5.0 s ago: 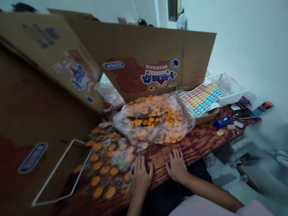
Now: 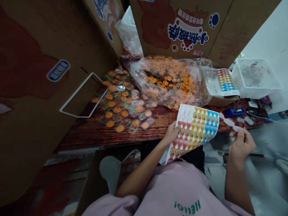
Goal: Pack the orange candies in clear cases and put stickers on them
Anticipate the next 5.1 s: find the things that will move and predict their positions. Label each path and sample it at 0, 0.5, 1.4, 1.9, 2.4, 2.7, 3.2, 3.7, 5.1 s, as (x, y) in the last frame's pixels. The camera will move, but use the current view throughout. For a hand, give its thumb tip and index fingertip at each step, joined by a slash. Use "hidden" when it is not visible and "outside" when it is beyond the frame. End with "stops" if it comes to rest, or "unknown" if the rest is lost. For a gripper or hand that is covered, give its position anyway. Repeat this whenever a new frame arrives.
colorful sticker sheet: (193, 131) (190, 128) (188, 121) stops
clear case with orange candy: (148, 123) (147, 123) (166, 127) (168, 124) (168, 124) (168, 125) (168, 125) (168, 126) (164, 128)
red bow-shaped sticker: (230, 123) (191, 130) (175, 129) (170, 129) (170, 129) (170, 129) (169, 130) (170, 128) (170, 126)
left hand: (182, 126)/(183, 123) (154, 128)/(149, 123) (172, 129)/(166, 124) (173, 131)/(172, 130) (171, 129)/(171, 130) (171, 130)/(171, 131) (170, 132)/(170, 132) (167, 131)/(169, 129) (165, 129)/(160, 125)
right hand: (239, 129)/(235, 129) (198, 133)/(198, 131) (179, 126)/(182, 119) (173, 128)/(180, 120) (173, 128)/(179, 120) (173, 130)/(176, 123) (173, 130)/(178, 122) (176, 129)/(179, 121) (179, 130)/(179, 123)

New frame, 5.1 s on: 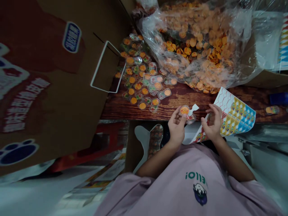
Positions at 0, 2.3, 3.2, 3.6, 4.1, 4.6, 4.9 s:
colorful sticker sheet: (230, 116) (223, 117) (205, 123) (205, 121) (208, 121) (203, 121) (202, 121)
clear case with orange candy: (187, 113) hidden (191, 120) (194, 116) (203, 121) (232, 116) (258, 114)
red bow-shaped sticker: (192, 110) hidden hidden hidden (201, 123) (229, 116) (241, 114)
left hand: (186, 114)/(181, 107) (201, 119)/(213, 118) (186, 122)/(192, 115) (191, 119)/(194, 113) (207, 126)/(201, 124) (198, 127)/(199, 119) (196, 125)/(199, 119)
right hand: (202, 117)/(203, 108) (168, 143)/(170, 143) (227, 151)/(222, 134) (222, 134)/(220, 136) (218, 128)/(218, 119) (234, 116)/(232, 114) (254, 115)/(253, 112)

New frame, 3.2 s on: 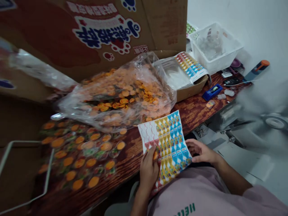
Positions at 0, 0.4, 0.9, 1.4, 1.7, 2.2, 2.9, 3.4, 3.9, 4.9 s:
colorful sticker sheet: (166, 149) (170, 145) (162, 148) (168, 146) (169, 146) (169, 147) (145, 99) (167, 140) (165, 135) (160, 123)
clear case with orange candy: (156, 155) (156, 149) (158, 151) (184, 127) (203, 110) (202, 108) stops
red bow-shaped sticker: hidden hidden (160, 153) (183, 127) (191, 119) (202, 108) stops
left hand: (155, 158)/(157, 147) (155, 153)/(157, 145) (160, 155)/(160, 154) (166, 155)/(164, 147) (165, 154)/(166, 146) (150, 175)/(146, 171) (122, 157)/(118, 148) (145, 173)/(141, 166) (146, 162)/(149, 158) (157, 152)/(161, 142)
right hand: (190, 162)/(184, 147) (189, 145)/(192, 146) (171, 149)/(168, 140) (184, 127)/(184, 125) (202, 113)/(201, 110) (192, 143)/(191, 145) (188, 113)/(194, 105) (191, 134)/(193, 135) (192, 133)/(194, 136) (182, 126)/(184, 121)

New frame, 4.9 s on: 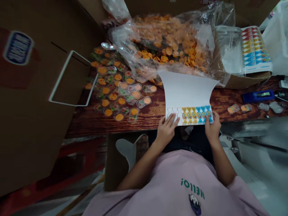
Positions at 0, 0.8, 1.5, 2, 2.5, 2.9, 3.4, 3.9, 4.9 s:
colorful sticker sheet: (188, 101) (188, 93) (186, 94) (186, 94) (183, 103) (187, 123) (200, 159) (174, 142) (183, 142)
left hand: (174, 125)/(180, 118) (179, 121)/(178, 108) (179, 122)/(177, 108) (178, 118)/(168, 106) (165, 118)/(166, 121) (177, 141)/(170, 136) (190, 144)/(185, 140) (207, 129)/(212, 113) (232, 145)/(239, 142)
right hand: (207, 115)/(210, 112) (186, 118)/(190, 107) (184, 118)/(189, 108) (183, 107)/(180, 105) (192, 110)/(188, 106) (213, 119)/(210, 115) (250, 134)/(252, 127) (217, 131)/(213, 122) (228, 141)/(219, 141)

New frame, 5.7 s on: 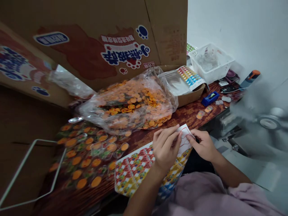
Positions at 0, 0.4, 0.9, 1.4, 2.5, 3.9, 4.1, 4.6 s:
colorful sticker sheet: (148, 167) (148, 163) (152, 161) (151, 171) (144, 174) (148, 171) stops
left hand: (180, 134)/(182, 134) (179, 134)/(180, 133) (173, 137)/(172, 130) (176, 154)/(174, 140) (165, 154)/(169, 144) (166, 146)/(169, 145) (166, 145)/(168, 143) (169, 148)/(171, 144)
right hand: (186, 136)/(184, 140) (185, 136)/(181, 137) (187, 135)/(186, 137) (180, 153)/(175, 151) (174, 152)/(171, 151) (176, 146)/(173, 146) (175, 146)/(173, 146) (175, 145)/(174, 144)

